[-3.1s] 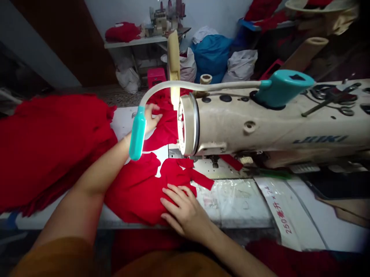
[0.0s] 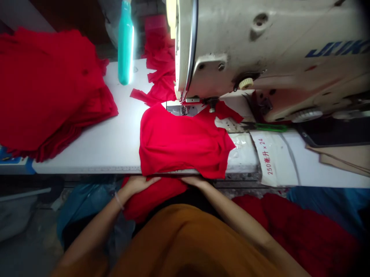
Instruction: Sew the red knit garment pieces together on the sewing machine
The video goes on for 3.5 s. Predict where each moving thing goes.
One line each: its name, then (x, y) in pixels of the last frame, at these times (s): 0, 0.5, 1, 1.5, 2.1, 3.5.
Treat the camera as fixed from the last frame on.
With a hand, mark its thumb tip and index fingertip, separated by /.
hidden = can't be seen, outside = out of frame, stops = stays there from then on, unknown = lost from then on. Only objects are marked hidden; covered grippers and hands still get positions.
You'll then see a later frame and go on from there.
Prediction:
red knit garment panel: (182, 144) (182, 144) (182, 144) (182, 144) (197, 153) (204, 147)
red knit piece with straps: (157, 196) (165, 193) (158, 200) (164, 184) (165, 137) (163, 130)
left hand: (158, 181)/(155, 171) (161, 202)/(159, 179) (174, 184)/(169, 186) (145, 167)/(146, 172) (180, 114)/(178, 116) (175, 148)/(185, 143)

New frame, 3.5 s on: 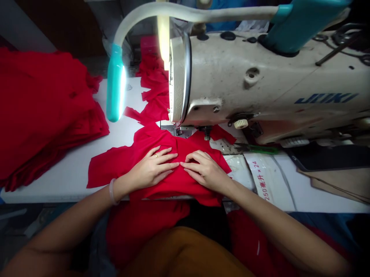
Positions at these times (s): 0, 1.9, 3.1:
red knit garment panel: (199, 175) (198, 155) (197, 157)
red knit piece with straps: (156, 152) (154, 153) (165, 161)
left hand: (169, 172)/(180, 166) (170, 140)/(175, 140) (173, 148)/(178, 141)
right hand: (186, 169)/(180, 167) (310, 151)/(298, 143) (187, 144)/(187, 129)

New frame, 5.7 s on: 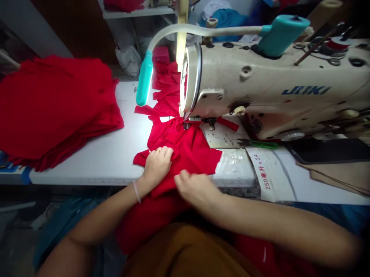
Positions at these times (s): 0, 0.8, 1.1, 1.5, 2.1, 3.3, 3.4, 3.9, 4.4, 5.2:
red knit garment panel: (195, 152) (198, 158) (198, 155) (201, 156) (201, 150) (200, 166) (201, 169) (201, 166) (203, 165) (200, 153)
red knit piece with straps: (172, 148) (175, 155) (174, 149) (177, 153) (177, 150) (174, 149) (174, 148) (174, 141) (177, 133) (176, 144)
left hand: (172, 155)/(171, 157) (182, 196)/(177, 181) (179, 169)/(185, 164) (180, 174)/(187, 170) (172, 169)/(177, 163) (173, 179)/(183, 173) (174, 178)/(184, 171) (176, 160)/(185, 152) (175, 146)/(183, 140) (183, 162)/(185, 159)
right hand: (183, 182)/(176, 186) (181, 193)/(179, 194) (183, 191)/(182, 181) (195, 185)/(189, 181) (182, 176)/(184, 161) (195, 158)/(187, 146) (194, 154)/(188, 141) (195, 141)/(190, 134) (218, 166)/(214, 163) (178, 205)/(178, 183)

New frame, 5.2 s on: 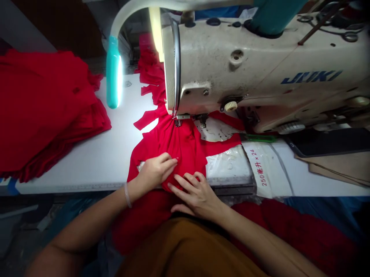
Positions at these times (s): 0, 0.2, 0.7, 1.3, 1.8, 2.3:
red knit garment panel: (192, 152) (192, 154) (193, 154) (195, 168) (190, 169) (180, 145)
red knit piece with straps: (166, 145) (166, 144) (167, 146) (165, 145) (160, 134) (156, 125)
left hand: (174, 164)/(177, 159) (174, 163)/(175, 159) (180, 169)/(183, 167) (176, 172)/(183, 168) (173, 157)/(180, 154) (171, 138)/(176, 135)
right hand: (171, 209)/(170, 186) (171, 204)/(171, 182) (168, 199)/(168, 187) (197, 135)/(191, 128) (183, 142)/(176, 134) (181, 157)/(176, 149)

